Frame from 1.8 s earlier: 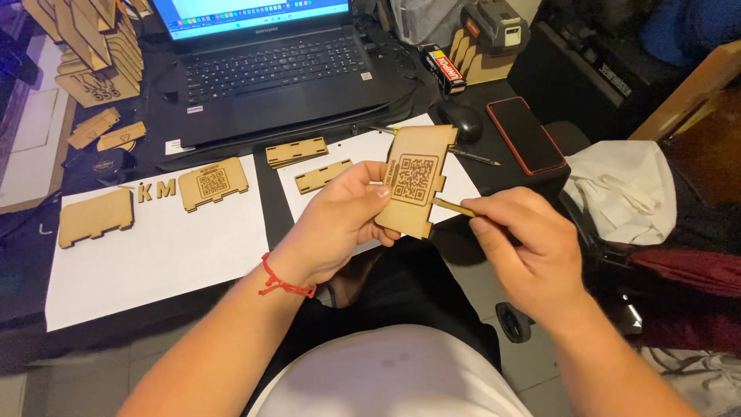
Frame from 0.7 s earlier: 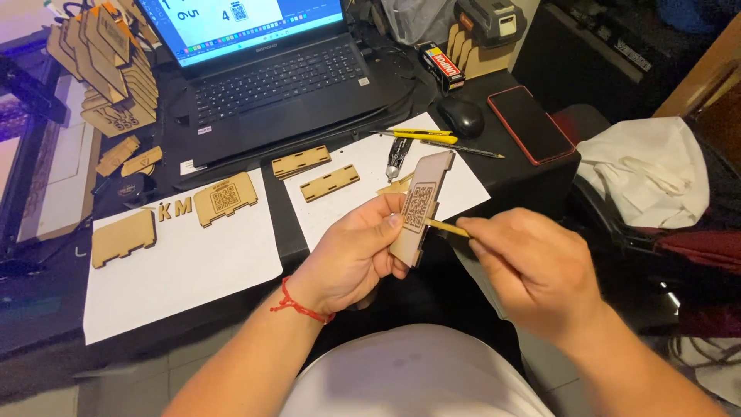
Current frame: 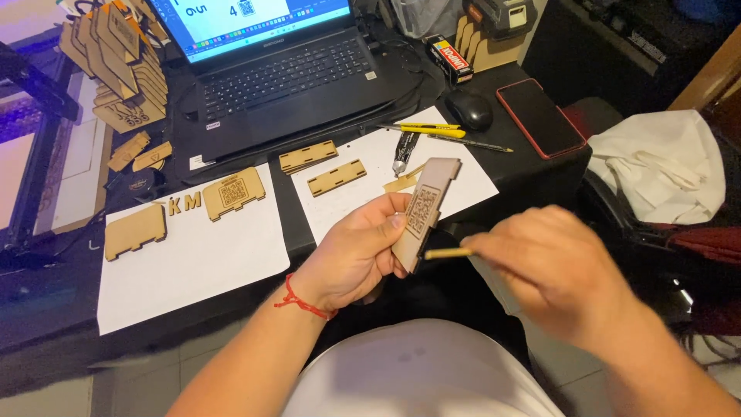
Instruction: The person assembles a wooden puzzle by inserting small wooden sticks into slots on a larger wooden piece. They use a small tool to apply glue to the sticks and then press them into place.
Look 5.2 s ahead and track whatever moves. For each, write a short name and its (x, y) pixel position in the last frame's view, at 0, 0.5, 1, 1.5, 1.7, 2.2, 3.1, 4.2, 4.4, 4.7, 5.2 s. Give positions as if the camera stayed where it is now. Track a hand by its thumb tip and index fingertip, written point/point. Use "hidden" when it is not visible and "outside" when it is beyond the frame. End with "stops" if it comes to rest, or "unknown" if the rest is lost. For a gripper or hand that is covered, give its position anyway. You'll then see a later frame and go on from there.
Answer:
wooden panel with QR code and tabs: (425, 213) (428, 208) (426, 209) (395, 96) (426, 96) (467, 112) (463, 118) (461, 122) stops
thin wooden applicator stick: (456, 253) (467, 227) (489, 200) (431, 188) (421, 186) stops
left hand: (405, 219)/(425, 210) (408, 221)/(425, 211) (402, 222)/(418, 214) (380, 113)/(391, 107) (409, 107)/(418, 106) (444, 114)/(453, 114) (439, 116)/(450, 119) stops
right hand: (491, 255)/(472, 245) (495, 228)/(484, 222) (508, 213)/(500, 199) (448, 198)/(438, 190) (438, 195)/(428, 191) (428, 189)/(421, 190) stops

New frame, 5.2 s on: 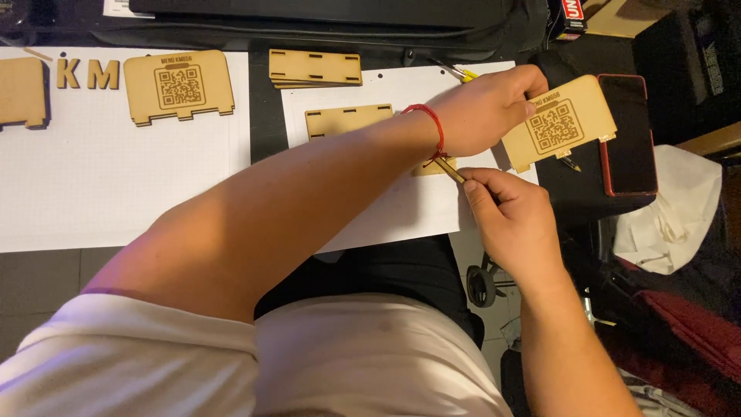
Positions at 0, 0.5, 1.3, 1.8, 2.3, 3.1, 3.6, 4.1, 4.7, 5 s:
wooden panel with QR code and tabs: (557, 123) (559, 109) (559, 114) (556, 123) (556, 123) (555, 126) (559, 116) (558, 84) (569, 62) (517, 129)
thin wooden applicator stick: (454, 173) (453, 172) (453, 172) (453, 172) (451, 173) (450, 174) (454, 170) (551, 167) (600, 212) (647, 238)
left hand: (530, 102)/(537, 111) (530, 93)/(537, 103) (530, 98)/(538, 106) (528, 103)/(539, 103) (528, 103)/(538, 104) (526, 104)/(536, 108) (530, 100)/(538, 100) (528, 82)/(536, 76) (541, 52)/(551, 49) (491, 129)/(514, 128)
right hand: (473, 185)/(459, 179) (473, 186)/(459, 179) (471, 188)/(456, 182) (476, 180)/(457, 175) (474, 180)/(456, 176) (473, 181)/(456, 178) (480, 185)/(464, 177) (558, 192)/(557, 171) (606, 234)/(606, 214) (649, 259)/(666, 242)

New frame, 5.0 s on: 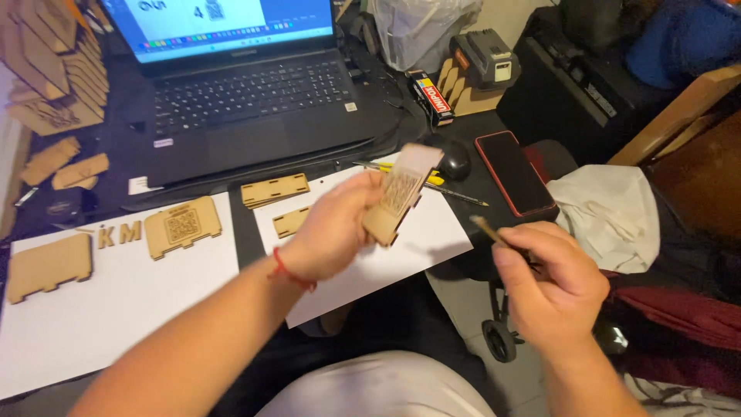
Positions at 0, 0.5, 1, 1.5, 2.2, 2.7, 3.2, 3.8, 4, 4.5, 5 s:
wooden panel with QR code and tabs: (401, 192) (390, 254) (390, 274) (392, 279) (392, 284) (342, 329) (309, 274) (339, 298) (344, 303) (347, 305) (353, 304)
thin wooden applicator stick: (494, 235) (448, 266) (448, 292) (453, 295) (488, 298) (474, 361) (435, 265) (405, 306) (408, 305) (410, 314) (410, 317)
left hand: (383, 197)/(400, 192) (367, 256)/(394, 248) (362, 276)/(391, 266) (360, 278)/(384, 272) (355, 289)/(369, 281) (275, 323)/(298, 323) (294, 288)/(277, 271) (318, 297)/(308, 239) (321, 303)/(314, 244) (324, 303)/(320, 243) (329, 298)/(329, 241)
right hand: (501, 248)/(505, 234) (461, 284)/(459, 265) (472, 311)/(453, 292) (476, 309)/(453, 293) (507, 314)/(495, 296) (500, 368)/(490, 350) (456, 282)/(442, 270) (442, 308)/(422, 307) (446, 309)/(425, 310) (449, 317)/(427, 317) (449, 320)/(425, 316)

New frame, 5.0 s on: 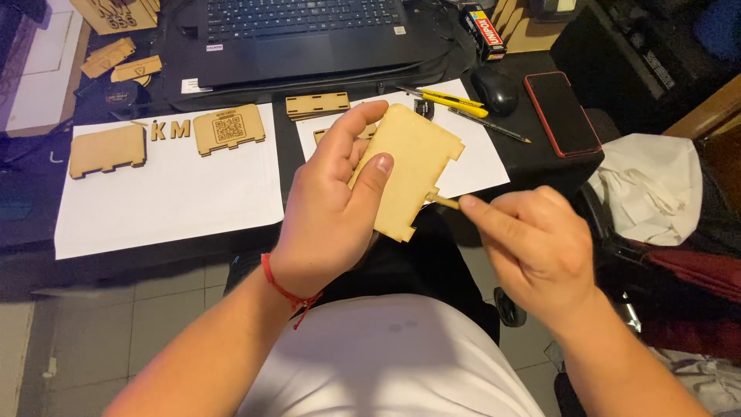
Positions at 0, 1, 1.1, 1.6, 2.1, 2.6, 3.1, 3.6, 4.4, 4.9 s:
wooden panel with QR code and tabs: (404, 171) (410, 170) (411, 172) (410, 171) (398, 165) (391, 164) (392, 156) (396, 161) (410, 165) (414, 163)
thin wooden applicator stick: (452, 204) (461, 204) (460, 206) (453, 207) (448, 197) (443, 198) (451, 198) (446, 198) (442, 196) (431, 192)
left hand: (383, 158)/(387, 109) (389, 167)/(392, 114) (389, 171)/(393, 116) (388, 173)/(390, 120) (378, 160)/(378, 110) (373, 157)/(367, 108) (370, 153)/(359, 99) (374, 159)/(369, 104) (390, 178)/(396, 133) (391, 177)/(404, 141)
right hand: (489, 212)/(468, 200) (485, 213)/(468, 204) (483, 213)/(467, 205) (473, 216)/(456, 210) (475, 212)/(461, 199) (473, 211)/(456, 201) (488, 211)/(472, 205) (485, 212)/(464, 203) (473, 210)/(458, 200) (463, 211)/(455, 208)

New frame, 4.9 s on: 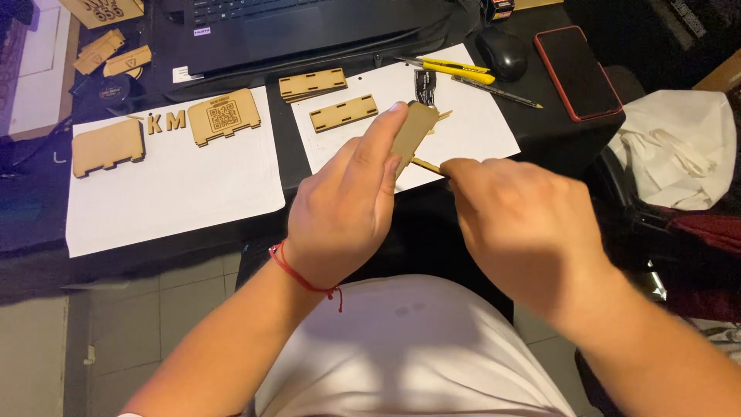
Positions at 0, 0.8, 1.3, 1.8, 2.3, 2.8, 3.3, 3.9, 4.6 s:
wooden panel with QR code and tabs: (410, 137) (406, 131) (403, 130) (413, 152) (420, 158) (414, 158) (407, 153) (409, 142) (391, 88)
thin wooden applicator stick: (432, 168) (448, 165) (476, 186) (456, 176) (448, 195) (423, 218) (463, 171) (467, 174) (508, 120)
left hand: (387, 154)/(396, 114) (380, 135)/(375, 78) (375, 112)/(370, 60) (389, 125)/(404, 94) (398, 136)/(415, 107) (398, 144)/(419, 117) (377, 134)/(379, 97) (379, 135)/(370, 77) (363, 73)/(359, 30)
right hand: (466, 186)/(458, 183) (464, 158)/(470, 184) (515, 188)/(491, 195) (473, 184)/(461, 172) (463, 205)/(449, 195) (448, 230)/(426, 238) (488, 193)/(470, 175) (530, 168)/(493, 169) (533, 142)/(516, 127)

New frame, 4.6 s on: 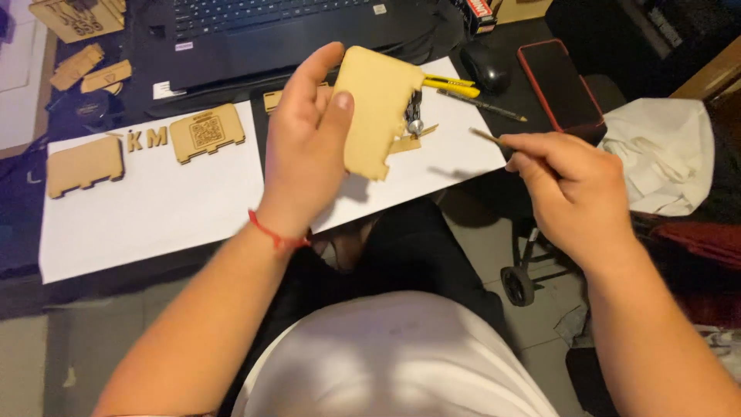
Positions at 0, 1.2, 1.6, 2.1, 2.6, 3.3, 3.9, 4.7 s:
wooden panel with QR code and tabs: (374, 110) (472, 99) (464, 95) (464, 93) (462, 94) (460, 93) (462, 96) (463, 87)
thin wooden applicator stick: (492, 139) (435, 144) (432, 144) (433, 144) (434, 144) (433, 144) (432, 144) (443, 138)
left hand: (345, 97)/(340, 52) (463, 79)/(481, 67) (455, 80)/(470, 60) (456, 79)/(470, 60) (453, 80)/(468, 61) (449, 75)/(468, 57) (450, 77)/(468, 61) (445, 69)/(465, 52)
right hand: (517, 160)/(499, 146) (458, 148)/(444, 141) (450, 146)/(440, 141) (449, 145)/(440, 140) (450, 145)/(442, 140) (451, 145)/(439, 140) (449, 147)/(439, 143) (462, 144)/(456, 141)

